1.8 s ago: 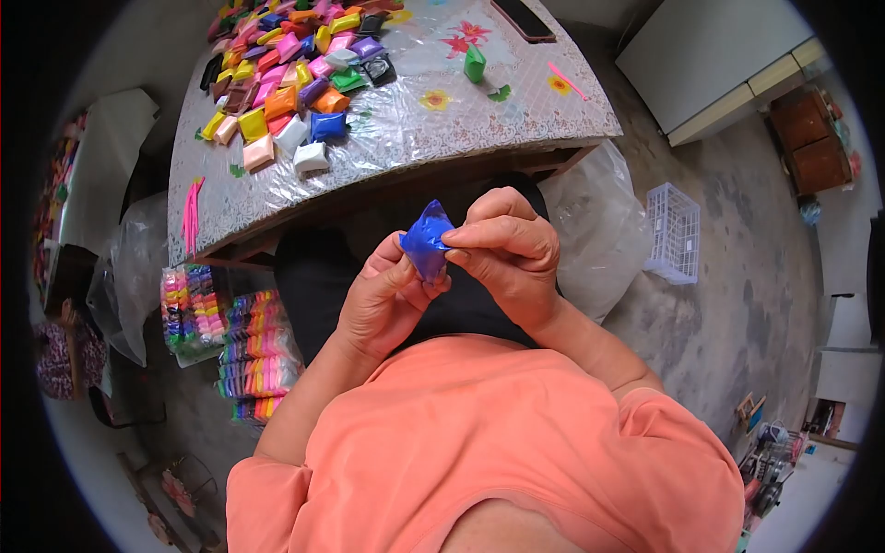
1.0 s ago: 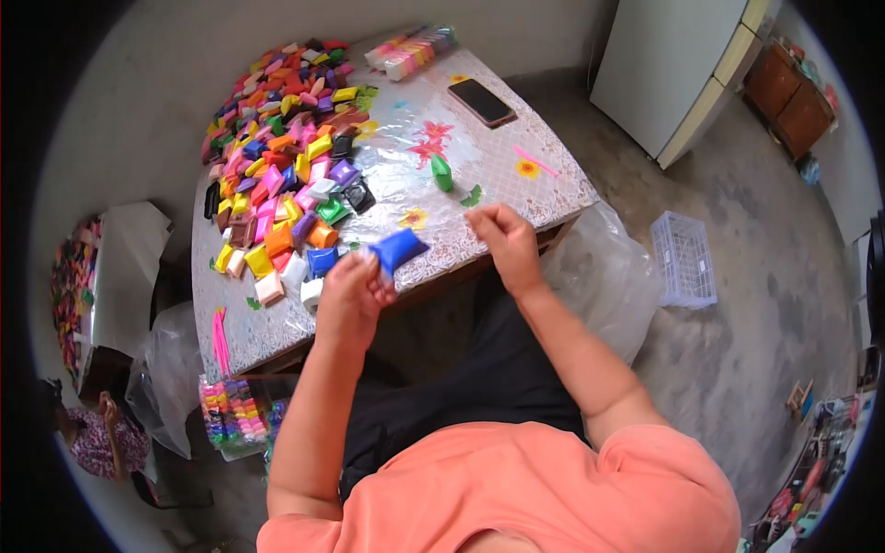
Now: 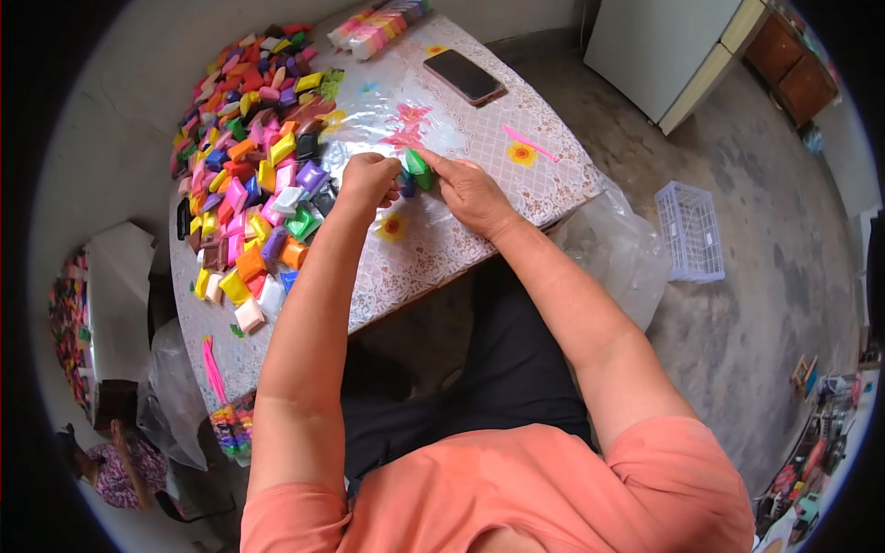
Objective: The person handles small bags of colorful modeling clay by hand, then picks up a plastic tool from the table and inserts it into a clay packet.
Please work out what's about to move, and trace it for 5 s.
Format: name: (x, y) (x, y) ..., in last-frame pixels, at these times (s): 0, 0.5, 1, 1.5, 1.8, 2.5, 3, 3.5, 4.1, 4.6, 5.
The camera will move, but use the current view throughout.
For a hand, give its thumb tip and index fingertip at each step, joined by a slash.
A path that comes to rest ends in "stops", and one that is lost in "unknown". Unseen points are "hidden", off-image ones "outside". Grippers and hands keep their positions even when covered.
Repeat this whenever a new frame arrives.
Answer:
blue clay packet: (407, 182) (406, 188) (406, 188) (396, 190) (396, 190) (400, 174) (399, 175) (395, 182) (358, 221) (363, 379) (388, 446)
left hand: (400, 165)/(399, 173) (399, 168)/(395, 179) (401, 166)/(397, 179) (371, 210)/(368, 201) (403, 193)/(374, 157) (408, 187)/(395, 155) (411, 194)/(391, 154) (409, 198)/(388, 157) (339, 217)/(351, 199) (333, 348)/(370, 329) (363, 413)/(382, 353)
right hand: (445, 178)/(421, 150) (442, 180)/(419, 152) (445, 181)/(420, 150) (450, 182)/(421, 151) (450, 184)/(422, 151) (445, 182)/(421, 149) (449, 184)/(423, 150) (450, 184)/(427, 150) (455, 175)/(435, 145) (397, 385)/(399, 349) (413, 421)/(422, 398)

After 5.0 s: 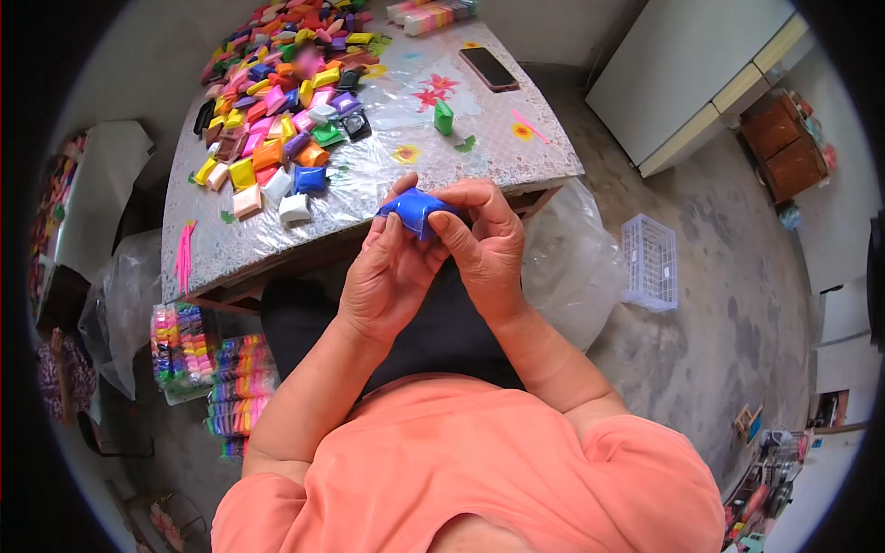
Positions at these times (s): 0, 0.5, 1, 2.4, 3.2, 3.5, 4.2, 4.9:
blue clay packet: (418, 213) (429, 235) (445, 248) (429, 116) (431, 125) (431, 124) (424, 129) hidden
left hand: (387, 211)/(413, 180) (387, 222)/(419, 212) (404, 235)/(413, 241) (423, 106)/(418, 112) (435, 108)/(429, 113) (433, 107)/(426, 114) (433, 107)/(420, 117) (433, 113)/(426, 121)
right hand: (433, 219)/(444, 204) (450, 221)/(458, 215) (480, 229)/(458, 207) (464, 133)/(465, 103) (465, 133)/(459, 104) (465, 132)/(459, 102) (461, 134)/(454, 103) (462, 138)/(452, 108)

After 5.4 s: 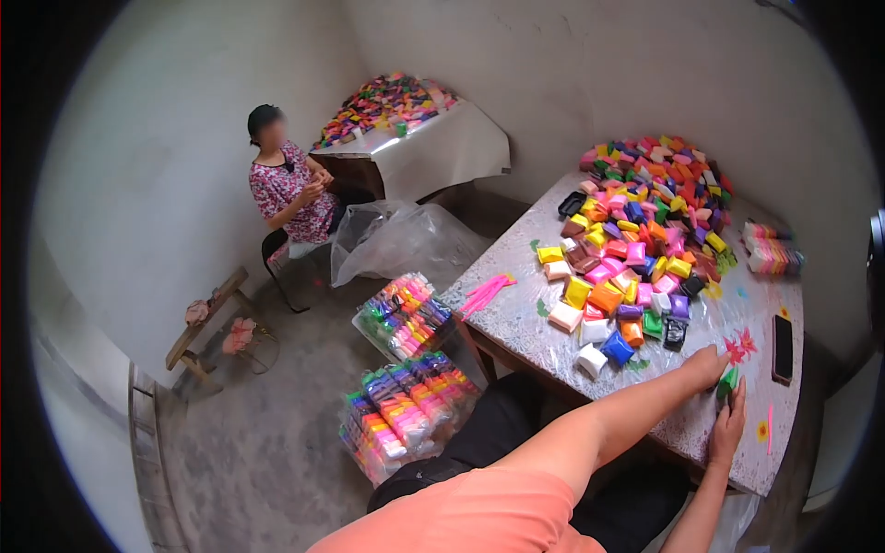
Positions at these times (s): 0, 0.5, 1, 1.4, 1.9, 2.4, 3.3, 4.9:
left hand: (729, 354)/(713, 356) (721, 362)/(709, 351) (724, 377)/(723, 361) (721, 385)/(725, 364) (716, 381)/(728, 345) (708, 386)/(725, 338) (543, 453)/(542, 445) (335, 297)/(341, 302)
right hand: (729, 410)/(743, 377) (728, 410)/(741, 377) (727, 410)/(739, 378) (727, 410)/(739, 379) (728, 409)/(741, 378) (729, 409)/(743, 378) (743, 409)/(759, 379) (747, 456)/(758, 440)

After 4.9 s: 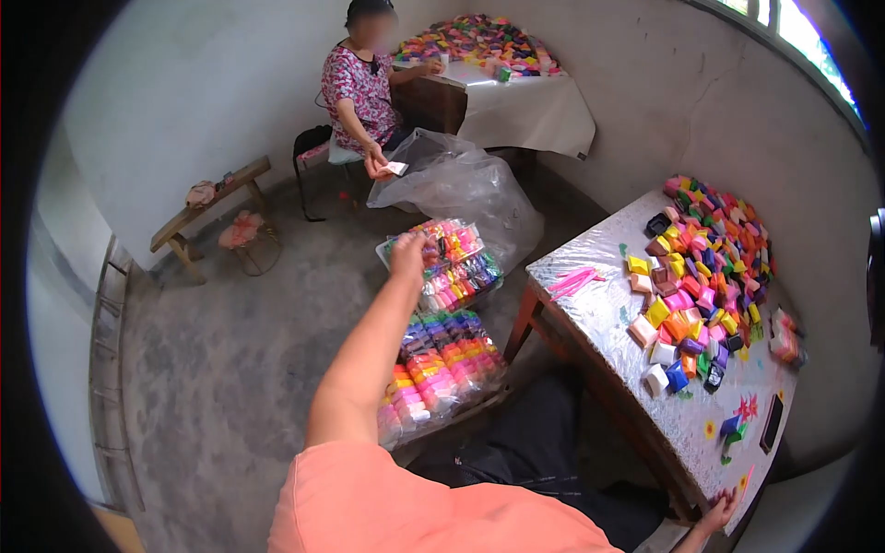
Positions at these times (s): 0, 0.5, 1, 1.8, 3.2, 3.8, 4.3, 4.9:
pale peach clay packet: (394, 169) (394, 169) (399, 175) (673, 462) (670, 493) (669, 495) (679, 493) (739, 457)

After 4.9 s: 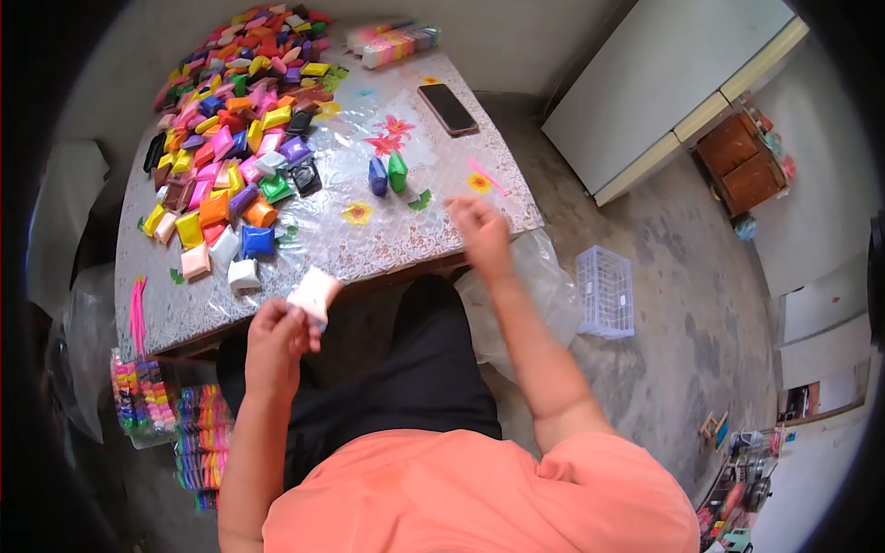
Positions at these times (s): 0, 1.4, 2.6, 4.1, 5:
pale peach clay packet: (314, 294) (330, 244) stops
pink plastic clay tool: (488, 177) (344, 254) (333, 261) (327, 253) (330, 246)
left hand: (300, 308)/(299, 311) (330, 260)/(327, 270) stops
right hand: (454, 209)/(447, 207) (360, 260)/(359, 254) (340, 267)/(350, 268) (339, 259)/(347, 257) (340, 255)/(350, 252)

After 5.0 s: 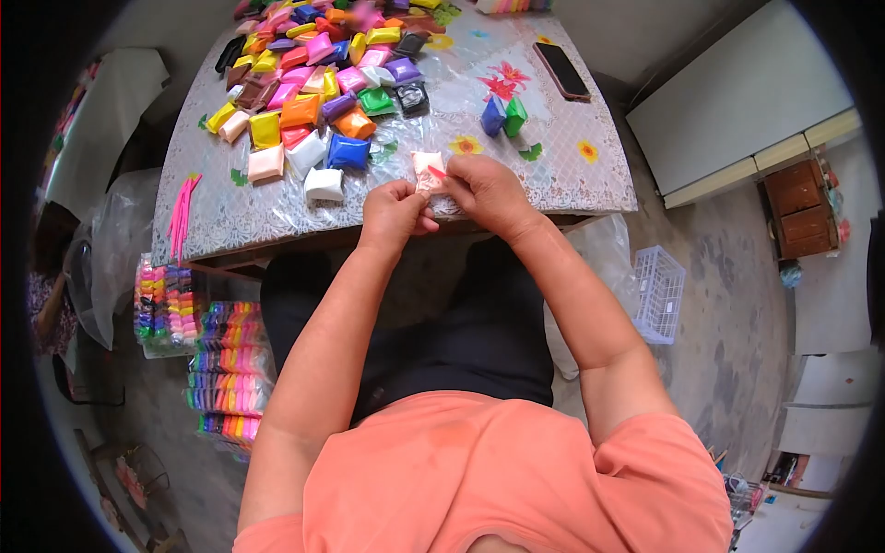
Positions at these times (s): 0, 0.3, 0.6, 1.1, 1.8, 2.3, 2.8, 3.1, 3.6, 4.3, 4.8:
right hand: (448, 184)/(459, 184) (456, 189)/(464, 187) (463, 190)/(472, 189) (457, 182)/(459, 178) (455, 185)/(455, 182) (445, 178)/(442, 174) (444, 191)/(440, 184) (452, 184)/(445, 178) (450, 184)/(445, 178) (444, 186)/(444, 180) (455, 174)/(456, 169)

